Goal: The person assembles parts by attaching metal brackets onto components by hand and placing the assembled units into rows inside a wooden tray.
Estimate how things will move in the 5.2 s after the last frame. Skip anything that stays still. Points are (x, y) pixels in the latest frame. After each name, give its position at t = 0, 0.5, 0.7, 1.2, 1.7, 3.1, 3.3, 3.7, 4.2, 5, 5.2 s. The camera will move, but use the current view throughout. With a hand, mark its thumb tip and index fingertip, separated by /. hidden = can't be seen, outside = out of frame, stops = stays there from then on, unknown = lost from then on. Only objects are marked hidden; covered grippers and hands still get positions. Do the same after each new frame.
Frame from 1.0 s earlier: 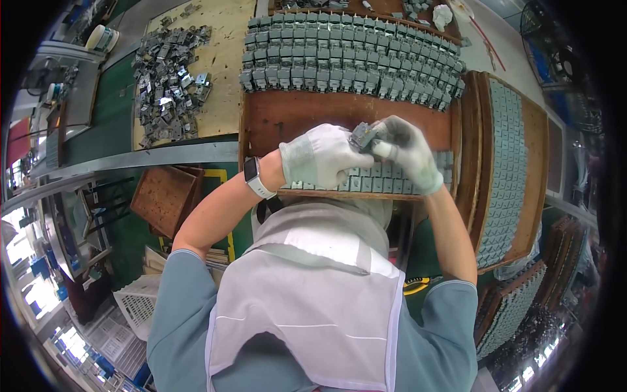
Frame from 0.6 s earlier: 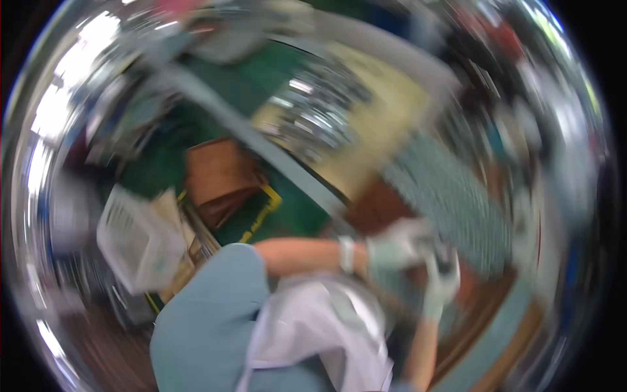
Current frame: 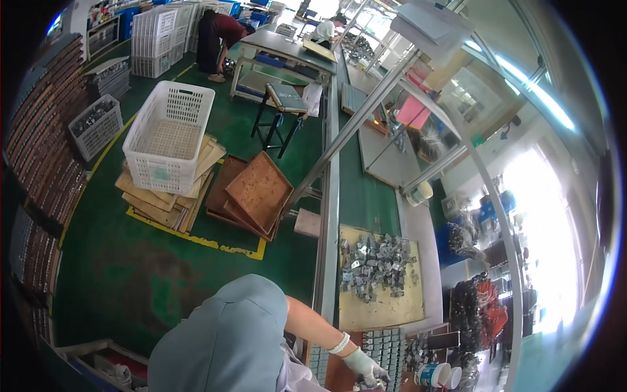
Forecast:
stack of metal brackets: (375, 386) (362, 386) outside outside outside hidden outside outside outside (342, 379) (337, 380)
shiny metal bracket: hidden hidden hidden hidden hidden hidden hidden (345, 298) (354, 351) (347, 373) (342, 374)
left hand: (376, 388)/(386, 384) outside/(360, 386) outside/(345, 390) outside/(349, 391) (356, 299)/(358, 288) (369, 312)/(373, 309) (347, 304)/(358, 301) (342, 300)/(349, 296) (351, 360)/(361, 355) (341, 372)/(346, 375) (335, 372)/(337, 375)
right hand: (360, 384)/(379, 379) (361, 384)/(371, 386) (350, 387)/(363, 388) (335, 390)/outside outside outside outside outside outside (341, 387)/(347, 384) (334, 385)/(337, 388)

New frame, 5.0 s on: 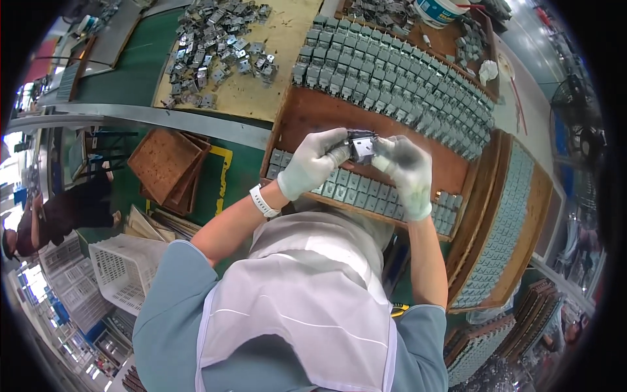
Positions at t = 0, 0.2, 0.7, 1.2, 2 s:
stack of metal brackets: (362, 149) (363, 154) (373, 167) (391, 159) (456, 166)
shiny metal bracket: (357, 135) (358, 141) (368, 153) (392, 132) (410, 146)
left hand: (349, 147)/(361, 138) (346, 154)/(357, 148) (358, 167)/(369, 162) (387, 171)/(397, 138) (387, 167)/(401, 158)
right hand: (375, 159)/(377, 144) (369, 165)/(377, 162) (370, 181)/(386, 164) (389, 162)/(380, 148) (444, 167)/(462, 158)

